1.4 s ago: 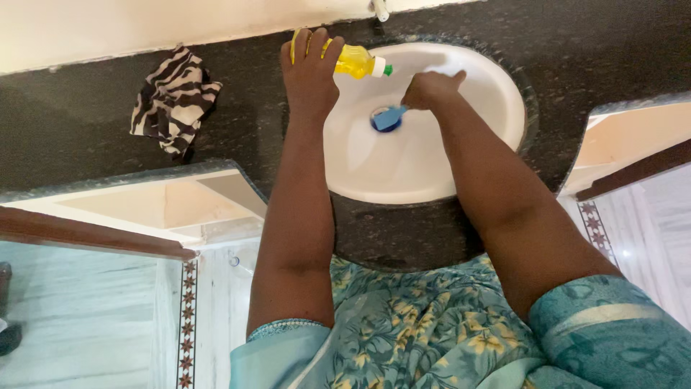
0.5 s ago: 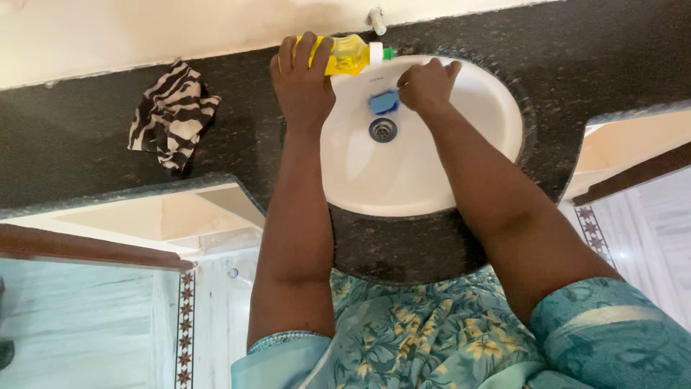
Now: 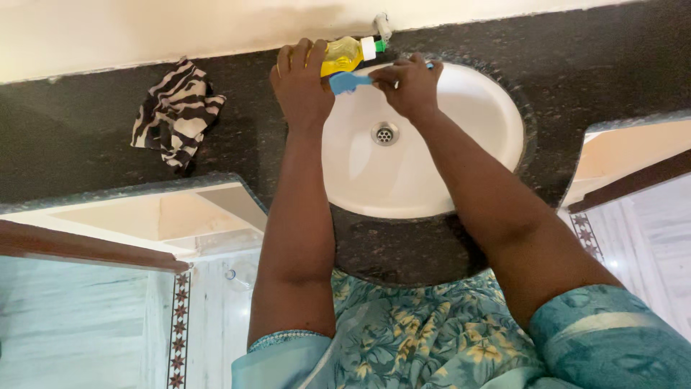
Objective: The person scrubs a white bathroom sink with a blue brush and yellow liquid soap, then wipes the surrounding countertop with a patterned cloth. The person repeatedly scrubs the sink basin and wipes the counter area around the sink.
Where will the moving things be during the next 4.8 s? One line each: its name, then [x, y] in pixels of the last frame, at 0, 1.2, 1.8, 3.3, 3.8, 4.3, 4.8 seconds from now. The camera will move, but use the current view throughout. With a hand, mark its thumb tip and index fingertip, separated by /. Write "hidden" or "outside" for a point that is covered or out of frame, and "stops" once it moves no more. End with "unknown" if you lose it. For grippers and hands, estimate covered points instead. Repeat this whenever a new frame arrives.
yellow liquid soap bottle: [336, 56] [335, 58] [342, 61] [346, 63] [346, 63] [287, 48] [227, 60]
blue scrub brush: [354, 81] [351, 89] [346, 139] [400, 115] [407, 125] [382, 109] [380, 70]
left hand: [322, 78]/[321, 41] [327, 81]/[322, 45] [332, 81]/[328, 47] [336, 84]/[334, 49] [337, 85]/[333, 50] [289, 72]/[266, 47] [253, 65]/[206, 67]
right hand: [378, 83]/[378, 77] [374, 97]/[367, 87] [377, 132]/[363, 129] [416, 102]/[422, 97] [426, 104]/[428, 98] [394, 108]/[397, 103] [408, 68]/[414, 58]

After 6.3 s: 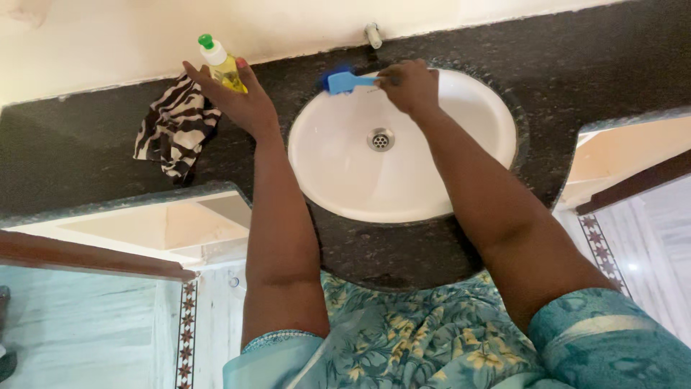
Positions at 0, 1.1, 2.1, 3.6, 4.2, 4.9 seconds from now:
yellow liquid soap bottle: [225, 70] [241, 74] [241, 74] [315, 67] [265, 54] [224, 62]
blue scrub brush: [352, 81] [467, 138] [381, 143] [381, 131] [388, 152] [349, 159]
left hand: [239, 63]/[185, 67] [222, 100]/[207, 92] [213, 86]/[213, 76] [318, 79]/[301, 50] [280, 68]/[245, 47] [211, 79]/[181, 81]
right hand: [376, 83]/[381, 78] [478, 133]/[502, 112] [405, 132]/[397, 126] [403, 123]/[397, 123] [405, 137]/[398, 137] [370, 147]/[361, 146]

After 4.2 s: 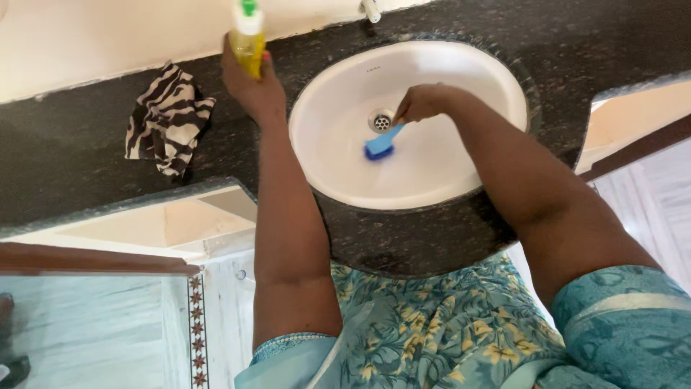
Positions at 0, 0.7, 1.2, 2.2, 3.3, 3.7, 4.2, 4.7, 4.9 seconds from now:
yellow liquid soap bottle: [248, 43] [206, 56] [210, 55] [308, 44] [261, 41] [263, 43] stops
blue scrub brush: [385, 140] [345, 150] [358, 138] [392, 148] [417, 113] [407, 125] [389, 119] [383, 116] [372, 125]
left hand: [266, 58]/[227, 37] [192, 75]/[163, 78] [242, 68]/[197, 67] [300, 62]/[289, 31] [281, 64]/[242, 41] [284, 65]/[248, 40] stops
right hand: [402, 123]/[395, 123] [366, 136]/[356, 135] [382, 123]/[372, 123] [405, 130]/[404, 127] [435, 93]/[433, 90] [430, 106]/[426, 103] [406, 109]/[401, 107] [411, 109]/[393, 109] [404, 118]/[398, 120]

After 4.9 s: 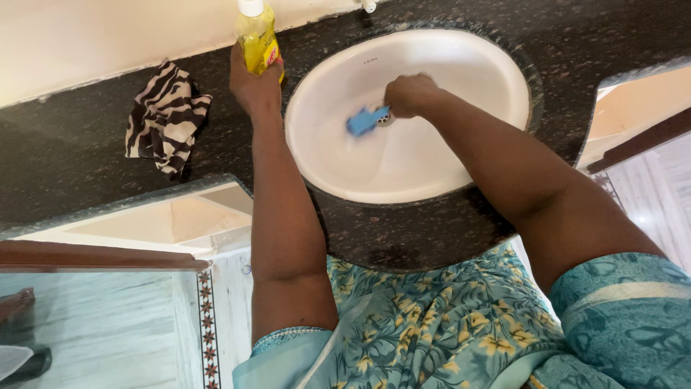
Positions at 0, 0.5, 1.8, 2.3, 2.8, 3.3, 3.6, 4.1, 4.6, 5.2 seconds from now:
yellow liquid soap bottle: [258, 40] [260, 39] [273, 39] [231, 46] [230, 47] [229, 46] [232, 47] [233, 49] [234, 44] [233, 42]
blue scrub brush: [369, 119] [367, 116] [353, 115] [369, 149] [353, 140] [393, 111] [357, 121] [359, 114] [405, 42] [319, 83]
left hand: [279, 63]/[243, 37] [280, 62]/[245, 36] [289, 67]/[257, 39] [254, 56]/[206, 47] [256, 54]/[199, 53] [256, 55]/[202, 50] [258, 58]/[209, 49] [258, 57]/[210, 47] [260, 56]/[214, 48] [259, 54]/[217, 47]
right hand: [401, 111]/[395, 113] [380, 103]/[382, 100] [384, 108]/[371, 102] [392, 120]/[389, 117] [382, 118]/[380, 114] [412, 95]/[412, 89] [382, 112]/[377, 108] [386, 110]/[377, 105] [434, 31]/[431, 19] [368, 80]/[356, 76]

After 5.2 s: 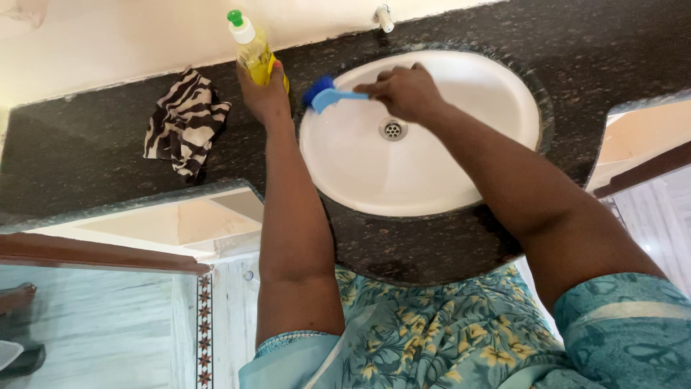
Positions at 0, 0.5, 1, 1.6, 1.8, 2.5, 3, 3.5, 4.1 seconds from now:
blue scrub brush: [334, 96] [384, 67] [416, 99] [428, 97] [378, 140] [400, 118] [398, 122] [398, 120] [379, 140]
left hand: [279, 66]/[239, 58] [280, 64]/[244, 57] [281, 65]/[252, 56] [283, 62]/[254, 52] [285, 63]/[257, 52] stops
right hand: [382, 95]/[370, 91] [419, 78]/[412, 65] [434, 86]/[432, 81] [443, 96]/[447, 89] [400, 128]/[395, 122] [426, 109]/[411, 107] [422, 106]/[416, 105] [423, 105]/[408, 110] [402, 123]/[398, 117]

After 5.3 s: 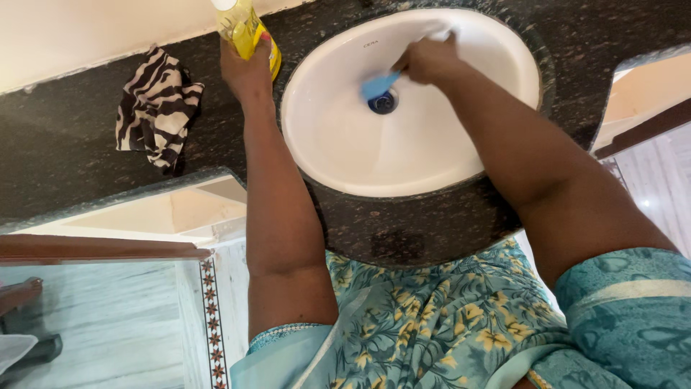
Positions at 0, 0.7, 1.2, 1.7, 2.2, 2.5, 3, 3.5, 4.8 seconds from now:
yellow liquid soap bottle: [243, 29] [243, 29] [246, 30] [232, 37] [206, 43] [201, 43] [206, 42] [200, 48] [268, 23]
blue scrub brush: [382, 84] [389, 83] [365, 133] [416, 66] [356, 115] [401, 76] [351, 110] [337, 137] [394, 108]
left hand: [265, 37]/[237, 23] [266, 38]/[239, 23] [268, 38]/[239, 23] [255, 47]/[222, 36] [233, 52]/[185, 51] [228, 42]/[170, 45] [187, 47]/[154, 45] [231, 53]/[171, 54] [274, 38]/[248, 3]
right hand: [407, 77]/[395, 76] [411, 71]/[399, 69] [388, 112]/[376, 114] [434, 53]/[427, 44] [379, 125]/[358, 116] [420, 75]/[421, 65] [383, 108]/[364, 101] [370, 125]/[358, 123] [413, 92]/[410, 87]

